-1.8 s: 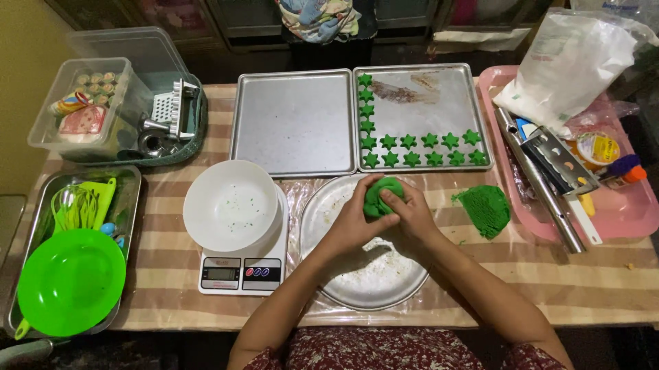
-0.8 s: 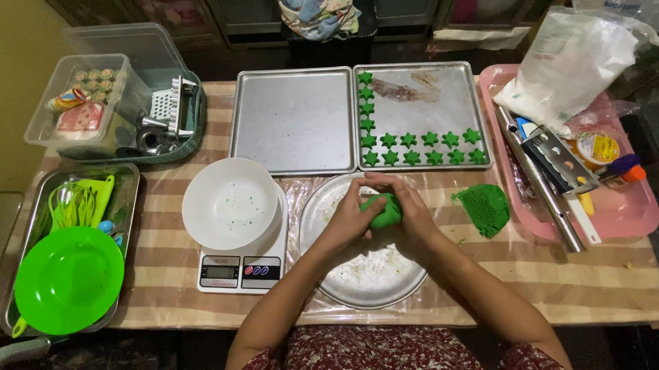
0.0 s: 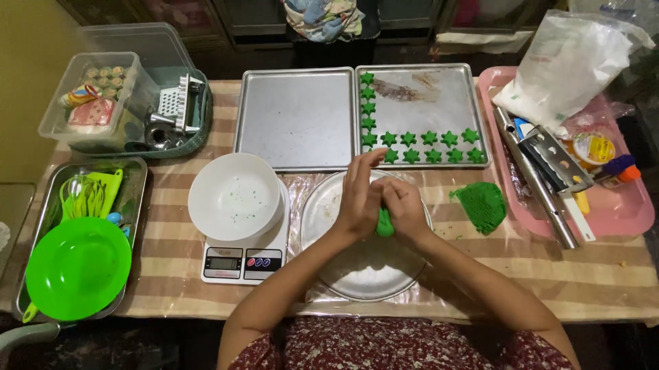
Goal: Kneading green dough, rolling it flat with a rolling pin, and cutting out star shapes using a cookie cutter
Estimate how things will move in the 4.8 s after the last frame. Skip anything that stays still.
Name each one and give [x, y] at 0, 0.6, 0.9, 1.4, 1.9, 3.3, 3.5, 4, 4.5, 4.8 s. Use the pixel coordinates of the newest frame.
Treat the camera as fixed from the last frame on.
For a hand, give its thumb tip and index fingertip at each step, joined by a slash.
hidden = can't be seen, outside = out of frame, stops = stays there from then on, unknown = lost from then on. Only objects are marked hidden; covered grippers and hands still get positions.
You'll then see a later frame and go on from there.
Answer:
green dough ball: [384, 222] [390, 207] [385, 207] [367, 207] [379, 193] [377, 193] [384, 192] [379, 185] [371, 182] [379, 177]
left hand: [382, 181]/[386, 150] [387, 176]/[388, 151] [375, 185]/[383, 161] [361, 167]/[360, 167] [369, 175]/[370, 152] [381, 190]/[387, 164] [388, 204]/[392, 162] [393, 196]/[388, 163] [367, 173]/[372, 165] [362, 176]/[373, 153]
right hand: [382, 181]/[375, 199] [388, 174]/[386, 192] [398, 189]/[386, 162] [377, 185]/[359, 176] [368, 190]/[361, 170] [389, 171]/[366, 173] [390, 177]/[368, 188] [393, 174]/[383, 161] [358, 198]/[378, 154] [373, 185]/[381, 155]

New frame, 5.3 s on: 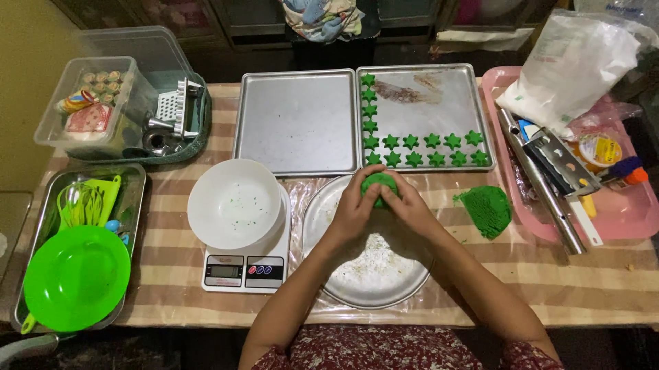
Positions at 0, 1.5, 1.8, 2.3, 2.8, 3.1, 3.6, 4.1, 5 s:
green dough ball: [379, 187] [391, 174] [375, 198] [375, 206] [379, 212] [379, 217] [373, 211] hidden hidden
left hand: [378, 186]/[384, 167] [350, 174]/[362, 150] [364, 176]/[378, 163] [372, 184]/[384, 188] [354, 177]/[370, 163] [374, 183]/[397, 180] [374, 189]/[379, 172] [410, 219]/[399, 170] [357, 241]/[346, 209]
right hand: [381, 187]/[371, 173] [381, 177]/[391, 162] [359, 203]/[360, 183] [378, 209]/[381, 210] [362, 205]/[361, 199] [370, 196]/[372, 195] [393, 180]/[381, 169] [390, 183]/[385, 166] [364, 234]/[358, 212]

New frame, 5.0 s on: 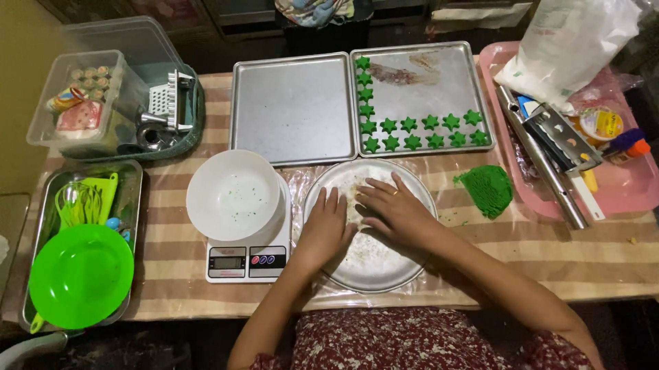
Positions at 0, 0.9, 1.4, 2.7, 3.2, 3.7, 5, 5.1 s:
steel rolling pin: [541, 157] [541, 157] [541, 157] [418, 191] [379, 204] [374, 212] [376, 212] [376, 217]
left hand: [357, 229]/[345, 199] [349, 235]/[345, 197] [349, 235]/[341, 201] [352, 206]/[350, 193] [351, 205]/[341, 205] [349, 198]/[345, 178] [349, 201]/[343, 170] [350, 211]/[344, 178]
right hand: [363, 222]/[357, 201] [324, 213]/[325, 180] [369, 166]/[357, 148] [466, 230]/[458, 213] [411, 211]/[408, 198] [396, 210]/[392, 180] [396, 204]/[397, 177] [397, 214]/[399, 184]

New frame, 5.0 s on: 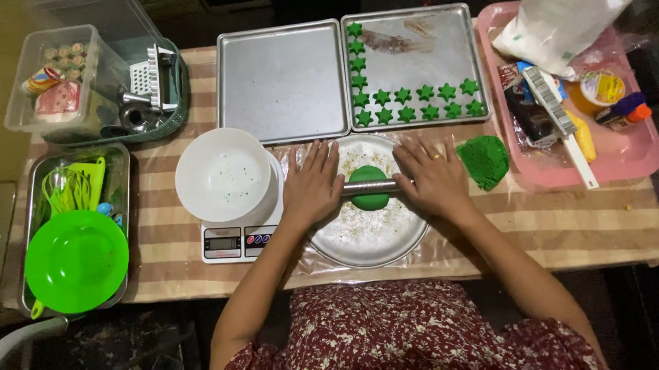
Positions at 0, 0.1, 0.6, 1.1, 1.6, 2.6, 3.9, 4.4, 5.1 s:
steel rolling pin: [371, 187] [371, 192] [370, 191] [368, 181] [369, 197] [413, 148] [407, 149] [372, 171] [367, 183]
left hand: [343, 178]/[337, 146] [345, 187]/[338, 154] [351, 176]/[341, 147] [340, 156]/[335, 130] [340, 193]/[334, 166] [368, 190]/[368, 162] [382, 219]/[381, 212] [334, 184]/[333, 169] [336, 169]/[332, 149]
right hand: [392, 179]/[393, 151] [393, 189]/[394, 158] [391, 182]/[391, 146] [384, 165]/[389, 130] [388, 203]/[398, 164] [447, 173]/[459, 160] [442, 176]/[450, 162] [405, 183]/[405, 165] [393, 168]/[396, 148]

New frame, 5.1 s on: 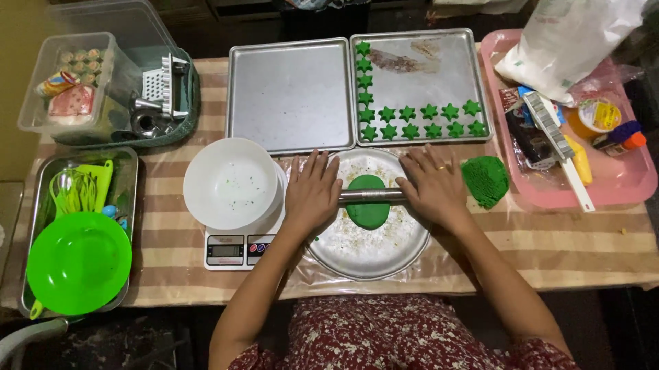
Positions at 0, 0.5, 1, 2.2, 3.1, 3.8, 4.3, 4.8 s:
steel rolling pin: [372, 195] [371, 204] [373, 213] [371, 211] [373, 189] [372, 189] [372, 185] [368, 200]
left hand: [341, 180]/[338, 160] [341, 174]/[337, 151] [344, 202]/[344, 174] [351, 197]/[345, 168] [358, 175]/[349, 148] [357, 166]/[340, 169] [351, 162]/[344, 143] [355, 149]/[355, 143]
right hand: [397, 181]/[400, 162] [395, 172]/[400, 149] [397, 200]/[400, 175] [391, 205]/[395, 167] [379, 185]/[379, 156] [381, 177]/[387, 171] [381, 179]/[389, 178] [378, 209]/[390, 197]

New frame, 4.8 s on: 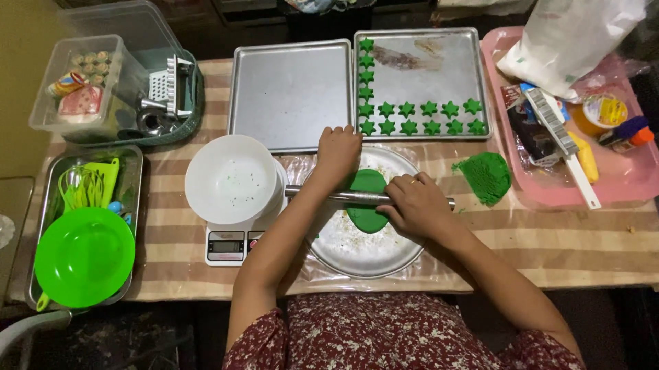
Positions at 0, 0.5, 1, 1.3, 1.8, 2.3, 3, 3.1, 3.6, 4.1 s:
steel rolling pin: [369, 198] [370, 195] [372, 194] [379, 190] [370, 174] [374, 184] [372, 197] [373, 200] [374, 208] [373, 212]
left hand: [356, 149]/[357, 143] [362, 146]/[362, 142] [356, 152]/[361, 143] [356, 183]/[352, 168] [338, 185]/[332, 175] [354, 165]/[348, 148] [355, 170]/[348, 148] [355, 176]/[350, 150] [351, 198]/[355, 171] [346, 187]/[351, 158]
right hand: [378, 208]/[390, 196] [379, 206]/[390, 193] [384, 204]/[392, 192] [395, 202]/[401, 188] [388, 183]/[391, 167] [384, 162]/[389, 140] [381, 175]/[387, 146] [381, 181]/[387, 153] [385, 200]/[389, 169] [392, 188]/[387, 164]

